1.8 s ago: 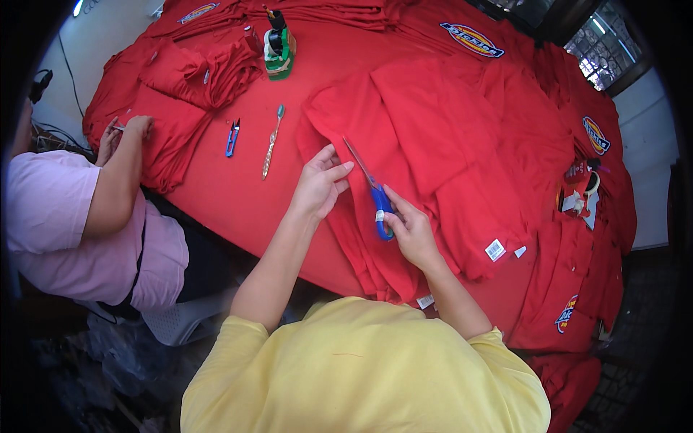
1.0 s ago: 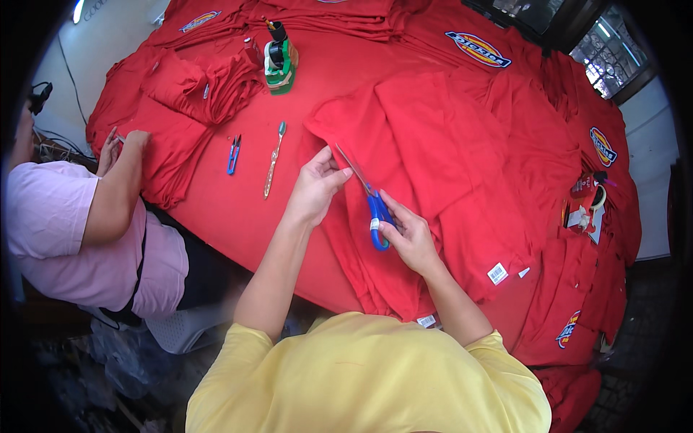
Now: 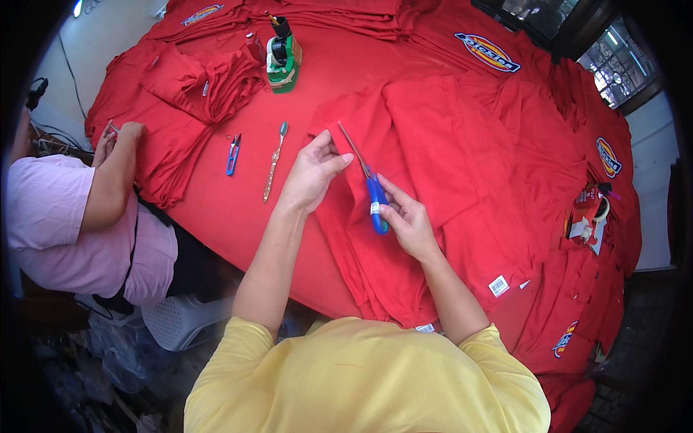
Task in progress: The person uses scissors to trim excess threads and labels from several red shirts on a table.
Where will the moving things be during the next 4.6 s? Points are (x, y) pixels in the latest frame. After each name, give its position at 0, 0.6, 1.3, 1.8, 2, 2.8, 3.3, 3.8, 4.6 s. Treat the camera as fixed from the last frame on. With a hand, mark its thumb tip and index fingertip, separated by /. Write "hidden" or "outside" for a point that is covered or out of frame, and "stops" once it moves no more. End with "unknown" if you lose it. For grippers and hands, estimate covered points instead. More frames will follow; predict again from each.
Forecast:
blue-handled scissors: (370, 180) (376, 178) (384, 178) (384, 186) (383, 188) (388, 188) (386, 190) (387, 183) (396, 195)
red shirt: (366, 189) (367, 191) (375, 191) (371, 194) (371, 194) (373, 196) (371, 196) (372, 194) (379, 200)
left hand: (349, 152)/(351, 132) (348, 146)/(348, 124) (361, 172)/(363, 144) (340, 140)/(346, 129) (342, 146)/(346, 132) (358, 153)/(359, 135) (356, 154)/(358, 138) (360, 159)/(362, 143) (372, 168)/(373, 143)
right hand: (380, 206)/(381, 176) (387, 207)/(386, 176) (396, 206)/(394, 177) (391, 218)/(399, 181) (388, 221)/(397, 183) (394, 219)/(403, 184) (397, 220)/(397, 189) (398, 212)/(398, 182) (398, 225)/(411, 191)

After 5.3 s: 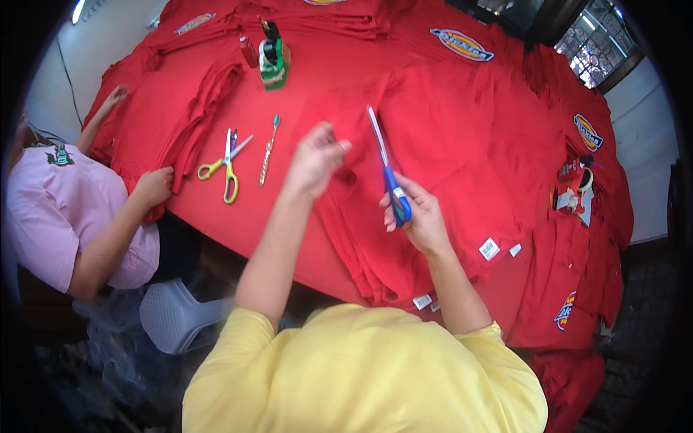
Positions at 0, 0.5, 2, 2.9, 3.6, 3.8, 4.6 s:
blue-handled scissors: (388, 170) (427, 266) (417, 327) (413, 316) (415, 305) stops
red shirt: (363, 182) (361, 183) (386, 240) (393, 241) (397, 236) stops
left hand: (346, 145)/(341, 127) (301, 77)/(296, 81) (386, 276)/(391, 263) (396, 289)/(403, 273) (405, 276)/(414, 263) unknown
right hand: (399, 192)/(389, 173) (428, 283)/(432, 250) (414, 351)/(429, 325) (410, 337)/(427, 313) (414, 331)/(422, 304) (413, 332)/(426, 304) (411, 335)/(420, 308)

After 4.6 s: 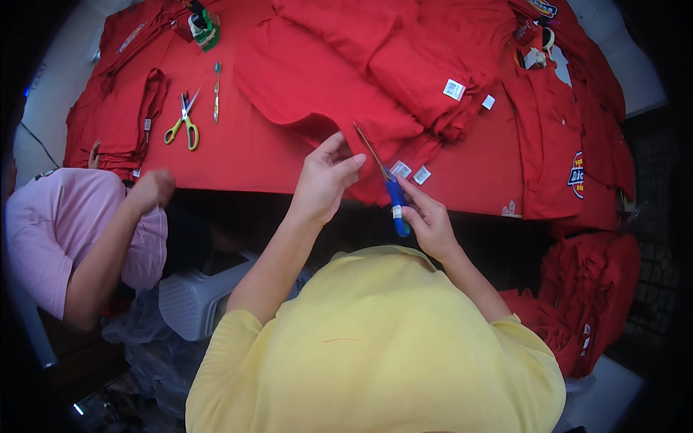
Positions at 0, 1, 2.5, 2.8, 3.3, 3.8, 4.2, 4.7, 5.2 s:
blue-handled scissors: (390, 181) (391, 193) (391, 181) (390, 182) (384, 145) (376, 155) (365, 145) (323, 134) (324, 130)
red shirt: (327, 92) (322, 95) (323, 95) (324, 94) (329, 113) (329, 111) (323, 109) (310, 96) (305, 94)
left hand: (360, 153)/(362, 132) (335, 130)/(337, 126) (357, 151)/(359, 130) (360, 165)/(360, 140) (359, 184)/(359, 169) (301, 113)/(307, 110) (273, 105)/(282, 105) (284, 115)/(284, 104) (289, 110)/(287, 99)
right hand: (399, 213)/(399, 179) (402, 226)/(407, 189) (402, 213)/(402, 180) (404, 213)/(401, 181) (381, 187)/(391, 147) (384, 189)/(383, 156) (380, 174)/(377, 142) (339, 161)/(336, 127) (338, 154)/(334, 129)

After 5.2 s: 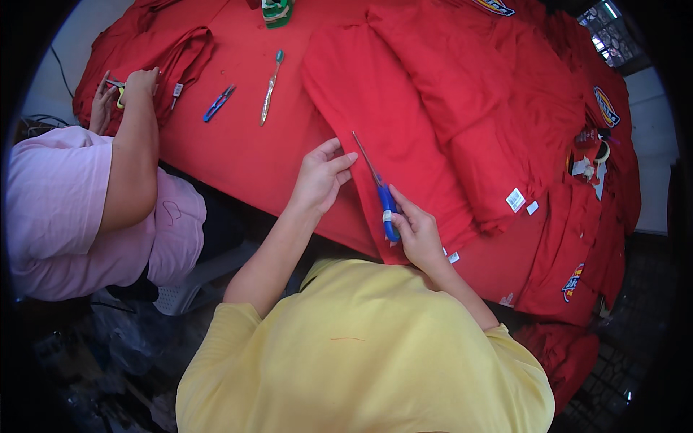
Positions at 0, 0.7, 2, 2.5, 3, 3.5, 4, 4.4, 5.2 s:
blue-handled scissors: (381, 186) (382, 171) (406, 166) (407, 166) (407, 170) (397, 177) (409, 171) (407, 170) (403, 162)
red shirt: (377, 141) (378, 133) (388, 128) (390, 128) (393, 131) (392, 134) (392, 136) (391, 136) (388, 130)
left hand: (355, 154)/(354, 136) (361, 157)/(358, 130) (365, 115)/(370, 112) (370, 117)/(375, 108) (374, 126)/(378, 113) (374, 126)/(378, 115) (380, 133)/(382, 116) (380, 135)/(382, 119) (378, 136)/(377, 114)
right hand: (389, 219)/(391, 188) (391, 200)/(394, 170) (406, 199)/(416, 167) (408, 200)/(418, 169) (411, 208)/(425, 170) (412, 207)/(397, 182) (412, 208)/(425, 169) (414, 206)/(419, 171) (406, 199)/(416, 161)

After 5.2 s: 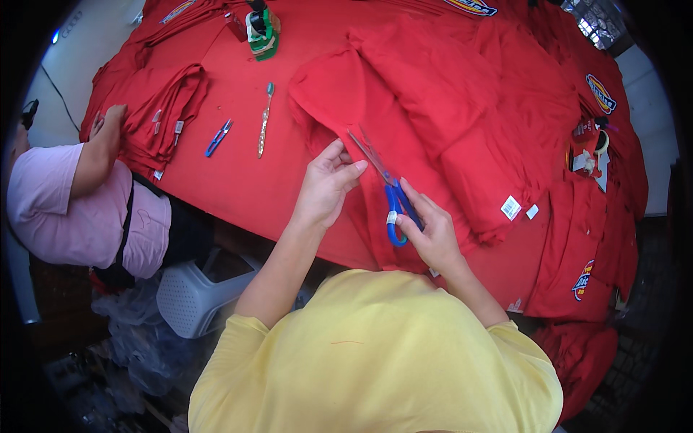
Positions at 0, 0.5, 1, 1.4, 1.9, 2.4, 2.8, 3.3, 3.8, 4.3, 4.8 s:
blue-handled scissors: (391, 183) (391, 183) (385, 174) (383, 170) (385, 173) (393, 165) (399, 146) (368, 80) (366, 79) (378, 77) (378, 149)
red shirt: (374, 154) (372, 155) (370, 148) (371, 144) (370, 142) (367, 146) (369, 145) (369, 144) (369, 145) (364, 142) (363, 143)
left hand: (363, 161)/(362, 139) (362, 161)/(360, 138) (357, 152)/(357, 130) (353, 144)/(354, 126) (357, 146)/(359, 129) (343, 130)/(348, 125) (344, 122)/(353, 121) (345, 120)/(357, 121) (347, 120)/(358, 126) (339, 114)/(346, 118) (338, 114)/(341, 102)
right hand: (397, 218)/(405, 181) (402, 215)/(400, 188) (397, 206)/(396, 176) (393, 203)/(398, 167) (396, 204)/(397, 173) (405, 195)/(398, 171) (402, 182)/(406, 146) (371, 120)/(372, 85) (369, 110)/(370, 87) (380, 113)/(379, 89) (386, 187)/(394, 148)

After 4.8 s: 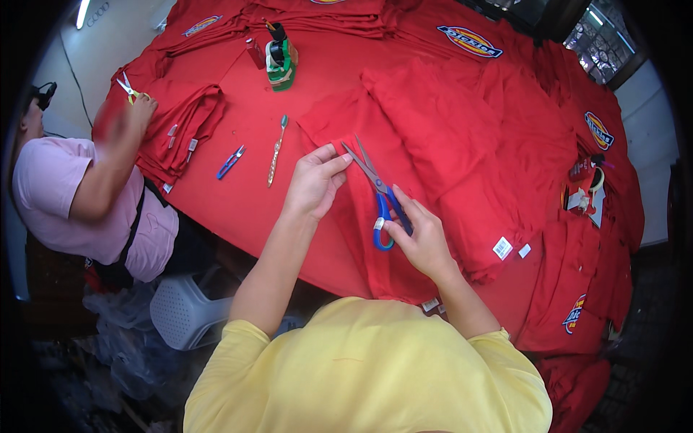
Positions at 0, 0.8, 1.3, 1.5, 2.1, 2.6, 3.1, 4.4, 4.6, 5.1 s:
blue-handled scissors: (381, 189) (388, 195) (389, 198) (390, 199) (385, 190) (386, 193) (380, 187) (372, 178) (368, 170) (364, 165)
red shirt: (368, 184) (369, 186) (369, 186) (369, 185) (369, 183) (369, 183) (368, 181) (361, 175) (358, 174) (354, 173)
left hand: (347, 156)/(351, 144) (357, 161)/(358, 146) (361, 163)/(360, 147) (361, 164)/(360, 147) (367, 168)/(366, 146) (358, 161)/(358, 145) (360, 165)/(360, 145) (346, 145)/(346, 129) (347, 147)/(347, 131) (342, 141)/(342, 121)
right hand: (387, 226)/(396, 189) (397, 230)/(405, 194) (400, 229)/(401, 199) (401, 231)/(398, 203) (393, 222)/(398, 192) (397, 223)/(394, 198) (392, 217)/(391, 190) (383, 203)/(384, 178) (380, 196)/(381, 167) (375, 192)/(378, 164)

